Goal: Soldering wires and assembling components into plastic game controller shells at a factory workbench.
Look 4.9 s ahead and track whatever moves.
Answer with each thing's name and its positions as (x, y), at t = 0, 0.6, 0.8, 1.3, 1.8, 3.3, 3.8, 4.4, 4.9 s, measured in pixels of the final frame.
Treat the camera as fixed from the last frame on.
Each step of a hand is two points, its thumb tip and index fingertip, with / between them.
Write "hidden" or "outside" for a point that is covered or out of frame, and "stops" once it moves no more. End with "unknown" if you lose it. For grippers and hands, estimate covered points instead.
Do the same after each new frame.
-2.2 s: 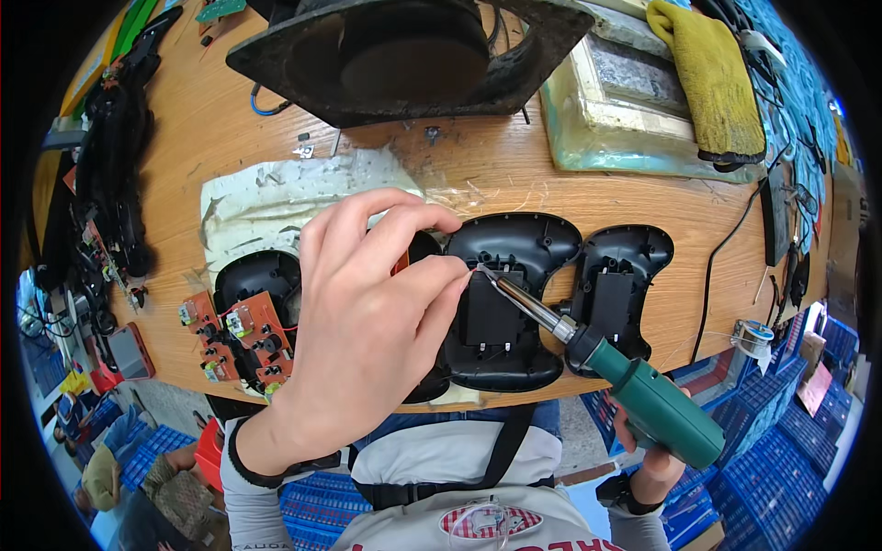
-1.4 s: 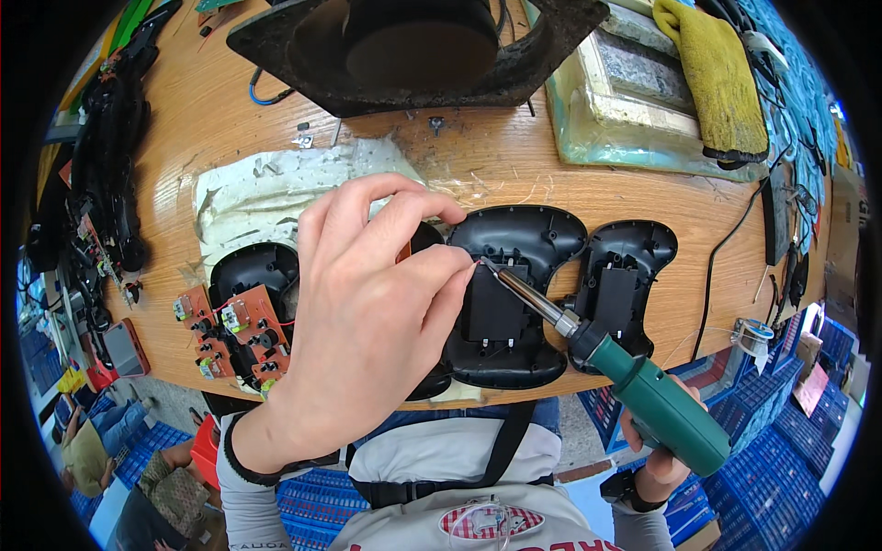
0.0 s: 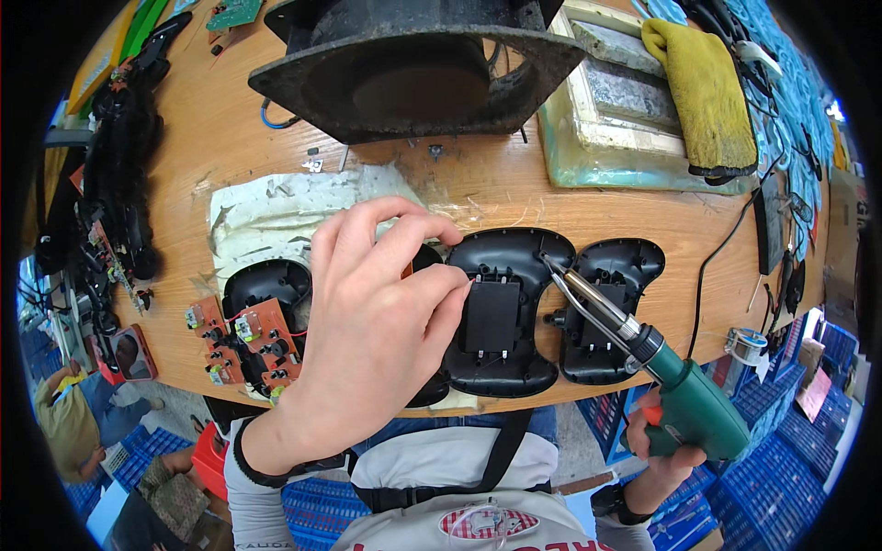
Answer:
green soldering gun: (689, 399) (707, 381) (712, 374) (716, 379) (718, 385) (709, 377) (699, 426) (698, 441) (690, 449)
orange and green circuit board: (234, 14) (234, 14) (234, 14) (179, 42) (458, 377) (518, 283) (510, 294) stops
right hand: (697, 462)/(636, 390) (716, 440)/(662, 379) (720, 424)/(671, 372) (723, 423)/(676, 377) (695, 426)/(675, 379) (681, 410)/(662, 365) (702, 466)/(659, 423) (697, 478)/(662, 444) (693, 489)/(662, 448)

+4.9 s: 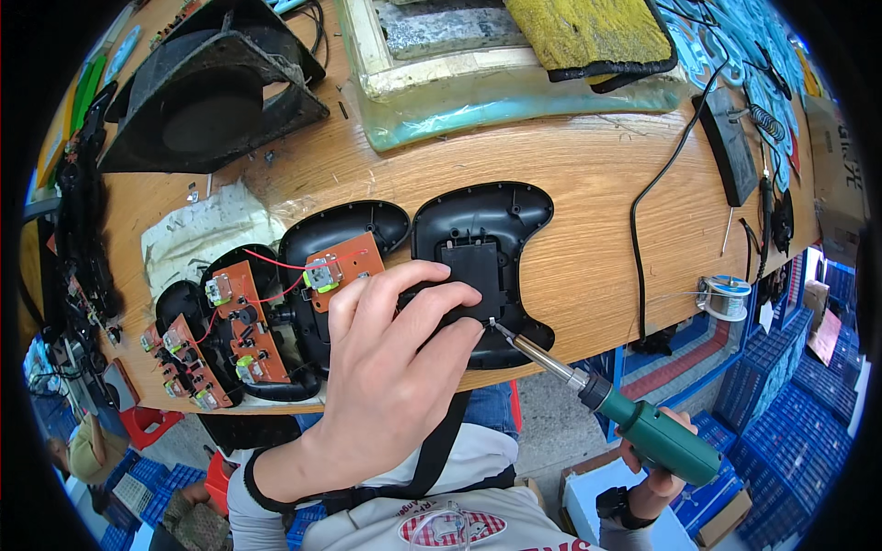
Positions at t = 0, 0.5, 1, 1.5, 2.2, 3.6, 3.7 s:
green soldering gun: (659, 435) (657, 435) (657, 440) (660, 438) (685, 416) (668, 388) (668, 387)
right hand: (661, 490)/(627, 434) (657, 491)/(623, 430) (652, 499)/(627, 432) (655, 495)/(629, 433) (692, 475)/(640, 406) (673, 448)/(622, 377) (669, 446)/(619, 376)

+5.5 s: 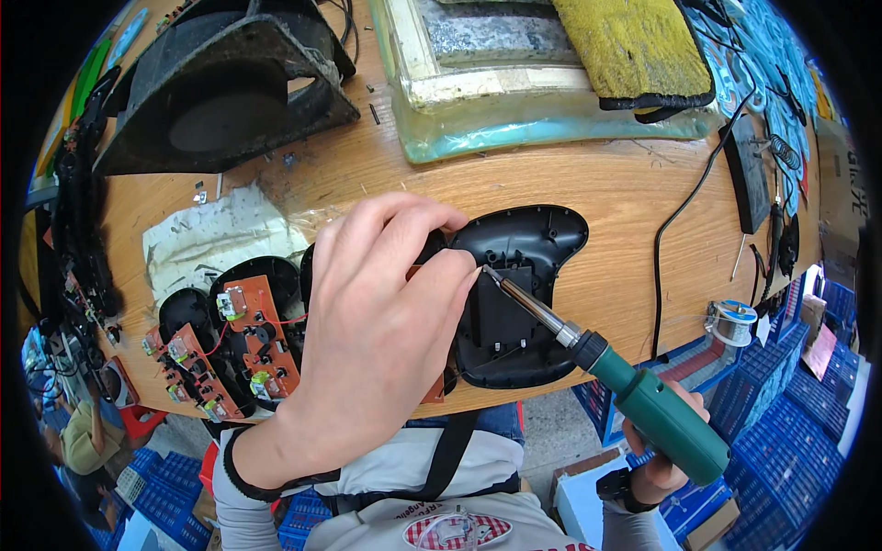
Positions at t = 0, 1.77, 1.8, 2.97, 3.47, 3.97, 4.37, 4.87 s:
green soldering gun: (661, 416) (666, 421) (666, 421) (737, 361) (717, 342) (707, 332) (701, 329) (642, 330)
orange and green circuit board: (433, 387) (433, 387) (433, 387) (433, 387) (433, 387) (433, 387) (405, 334) (351, 339)
orange and green circuit board: (259, 339) (259, 339) (259, 339) (259, 339) (259, 339) (259, 339) (255, 353) (251, 369)
orange and green circuit board: (165, 365) (165, 365) (165, 365) (165, 365) (165, 365) (165, 365) (165, 365) (163, 384)
black controller shell: (193, 331) (193, 331) (193, 331) (193, 331) (193, 331) (193, 331) (193, 331) (186, 368)
black controller shell: (262, 325) (262, 325) (262, 325) (262, 325) (262, 325) (262, 325) (320, 387) (304, 336)
black controller shell: (311, 275) (311, 275) (311, 275) (311, 275) (311, 275) (311, 275) (389, 307) (350, 309)
black controller shell: (513, 298) (513, 298) (513, 298) (513, 298) (513, 298) (513, 298) (512, 301) (462, 310)
right hand: (652, 489)/(630, 402) (640, 504)/(643, 398) (642, 502)/(643, 398) (717, 415)/(681, 334) (705, 393)/(660, 313) (697, 384)/(646, 314) (682, 383)/(637, 325) (618, 400)/(571, 324)

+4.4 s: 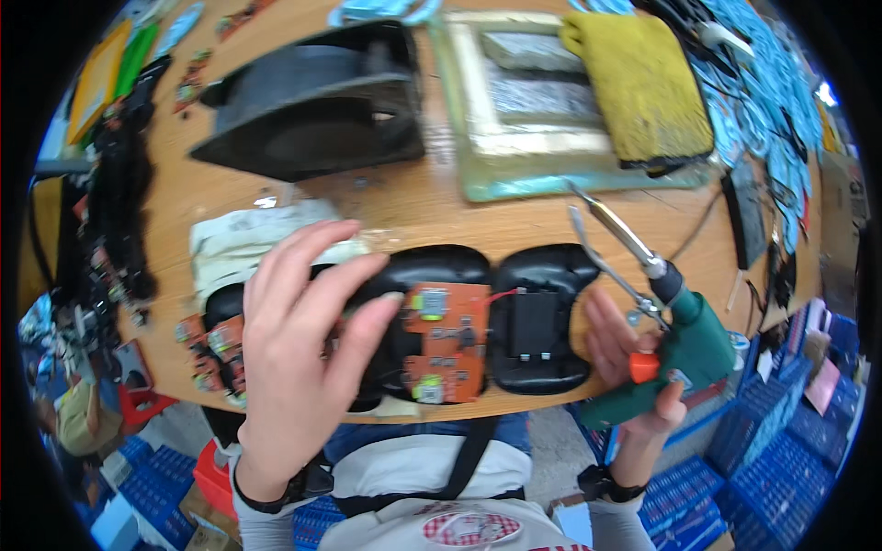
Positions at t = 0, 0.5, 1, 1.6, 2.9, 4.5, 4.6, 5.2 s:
green soldering gun: (693, 347) (643, 343) (336, 390) (720, 451) (760, 422) (798, 469) (798, 464) (789, 506)
orange and green circuit board: (448, 342) (410, 337) hidden hidden hidden hidden hidden hidden
orange and green circuit board: (197, 353) (191, 373) hidden hidden hidden hidden hidden hidden
black controller shell: (227, 314) (225, 355) hidden hidden hidden hidden hidden hidden
black controller shell: (361, 386) (341, 342) hidden hidden hidden hidden hidden hidden
black controller shell: (433, 320) (399, 318) hidden hidden hidden hidden hidden hidden
black controller shell: (539, 320) (505, 318) hidden hidden hidden hidden hidden hidden
left hand: (379, 312)/(365, 266) (283, 360)/(251, 322) (217, 484)/(198, 481) (561, 443)/(585, 422) (587, 423)/(596, 391) (643, 417)/(652, 396) (641, 417)/(649, 395) (638, 440)/(655, 400)
right hand: (677, 392)/(640, 344) (623, 400)/(586, 340) (350, 444)/(320, 389) (706, 466)/(703, 461) (745, 466)/(738, 388) (773, 514)/(808, 426) (772, 513)/(806, 423) (761, 538)/(805, 473)

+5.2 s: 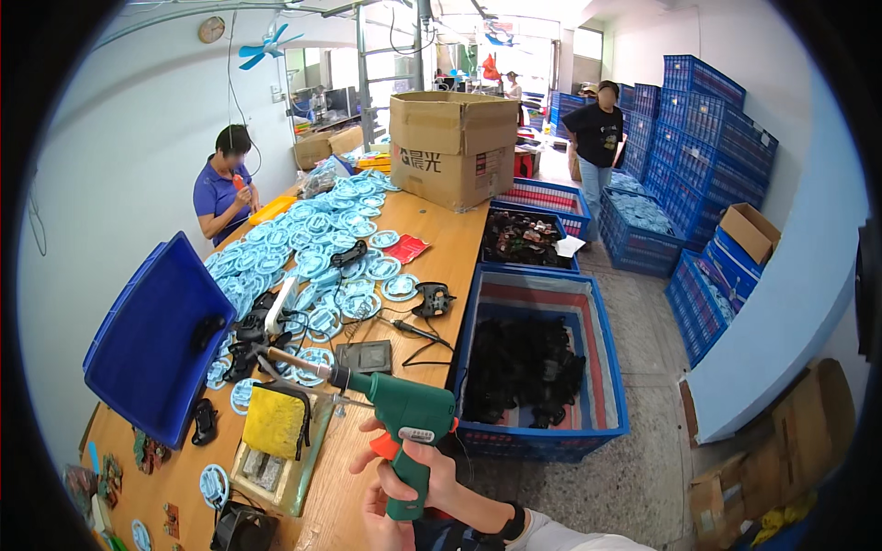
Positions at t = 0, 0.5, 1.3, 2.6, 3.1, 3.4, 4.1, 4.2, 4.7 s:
green soldering gun: (409, 409) (501, 304) (521, 226) (443, 357) (410, 415) (404, 421) (408, 420) stops
left hand: (401, 492)/(397, 475) (377, 494)/(384, 475) (394, 501)/(400, 485) outside outside outside outside stops
right hand: (405, 441)/(362, 425) (505, 339)/(445, 311) (531, 255)/(472, 236) (449, 366)/(416, 364) (410, 425)/(389, 426) (404, 435)/(382, 434) (423, 430)/(389, 437) (424, 432)/(389, 440) (427, 437)/(393, 448)

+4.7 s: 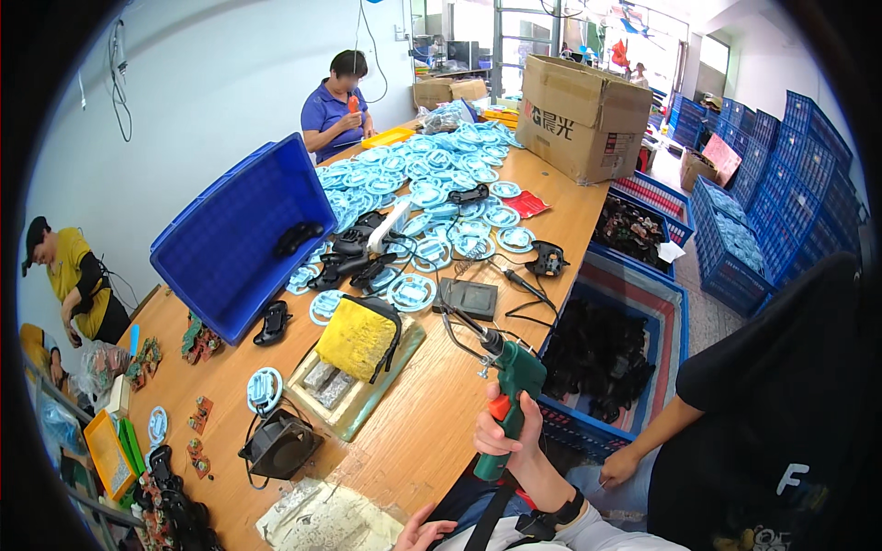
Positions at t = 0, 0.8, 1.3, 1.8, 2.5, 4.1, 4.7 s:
green soldering gun: (518, 375) (549, 378) (587, 432) (552, 425) (520, 432) (527, 382) (469, 407)
left hand: (436, 528)/(438, 508) (456, 547)/(455, 534) outside/(453, 543) (456, 550)/(464, 533) (461, 548)/(466, 524) unknown
right hand: (530, 391)/(494, 393) (565, 397)/(515, 394) (603, 453)/(539, 448) (589, 437)/(497, 445) (528, 448)/(467, 449) (529, 423)/(457, 404) (461, 440)/(409, 424)

